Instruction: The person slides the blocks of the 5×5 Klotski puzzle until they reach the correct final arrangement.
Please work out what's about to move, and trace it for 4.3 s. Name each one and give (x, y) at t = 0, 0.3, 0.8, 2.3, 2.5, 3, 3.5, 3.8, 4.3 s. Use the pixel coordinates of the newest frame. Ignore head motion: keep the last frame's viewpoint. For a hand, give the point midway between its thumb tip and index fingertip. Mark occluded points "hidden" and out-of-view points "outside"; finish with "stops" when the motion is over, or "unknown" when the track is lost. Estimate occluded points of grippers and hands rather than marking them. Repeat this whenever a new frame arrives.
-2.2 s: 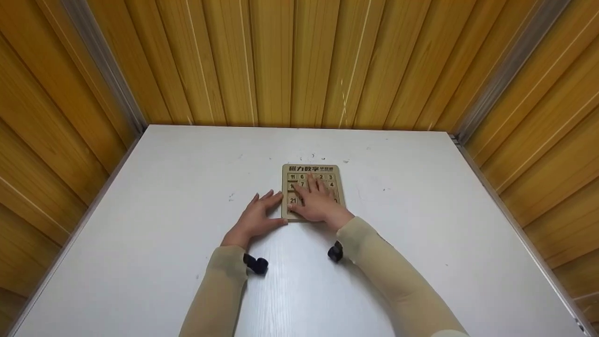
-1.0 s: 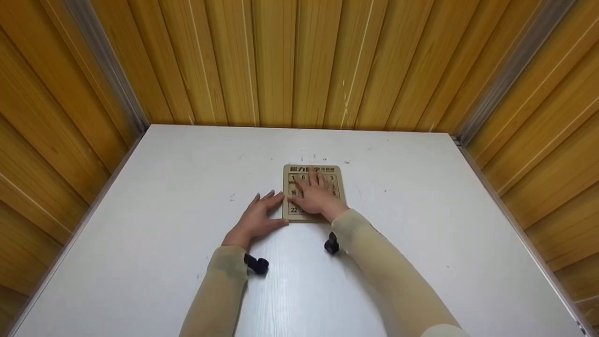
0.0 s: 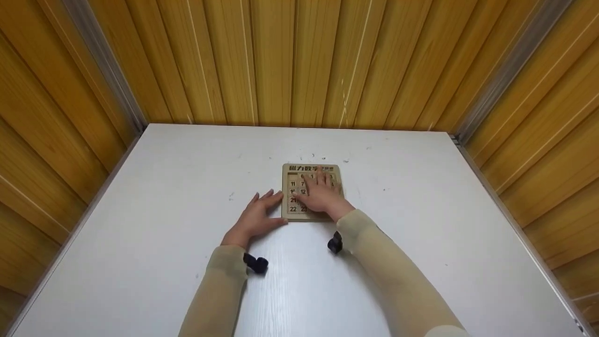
right hand: (304, 186) (300, 186) (295, 186) (310, 184) (320, 184) (319, 186) (315, 185) (326, 184) (331, 185)

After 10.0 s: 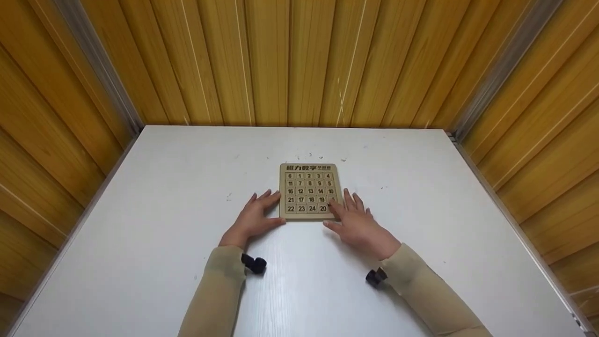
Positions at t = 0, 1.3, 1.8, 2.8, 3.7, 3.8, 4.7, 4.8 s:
right hand: (332, 214) (314, 226) unknown

